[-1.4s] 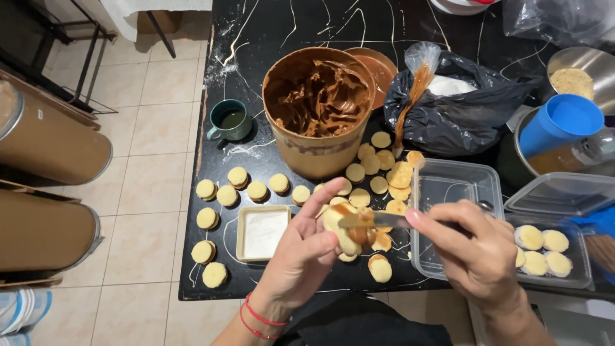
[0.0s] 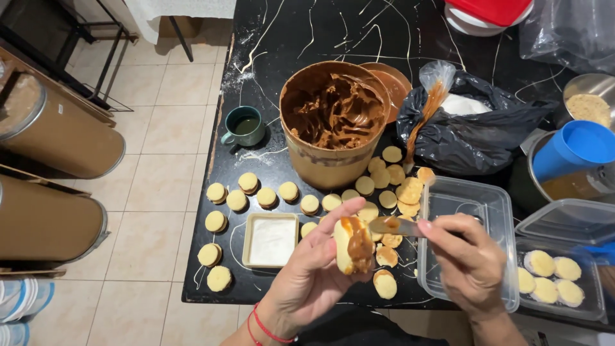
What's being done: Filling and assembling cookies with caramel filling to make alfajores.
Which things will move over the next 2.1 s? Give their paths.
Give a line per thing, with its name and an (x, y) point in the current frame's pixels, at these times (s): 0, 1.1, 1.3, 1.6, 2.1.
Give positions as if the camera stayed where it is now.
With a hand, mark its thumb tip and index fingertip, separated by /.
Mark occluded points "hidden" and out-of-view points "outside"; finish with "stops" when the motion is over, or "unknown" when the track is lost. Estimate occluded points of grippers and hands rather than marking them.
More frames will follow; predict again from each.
caramel-filled sandwich cookie: (353, 244) (303, 228) (259, 230) (272, 248) (251, 240)
caramel-smeared knife: (406, 228) (345, 276) (370, 251) (342, 237) (288, 228)
left hand: (333, 241)/(362, 205) (289, 233)/(292, 205) (262, 240)/(244, 207) (268, 250)/(275, 231) (257, 250)/(247, 227)
right hand: (431, 241)/(424, 224) (377, 279)/(360, 263) (389, 267)/(380, 247) (351, 259)/(351, 250) (290, 247)/(304, 239)

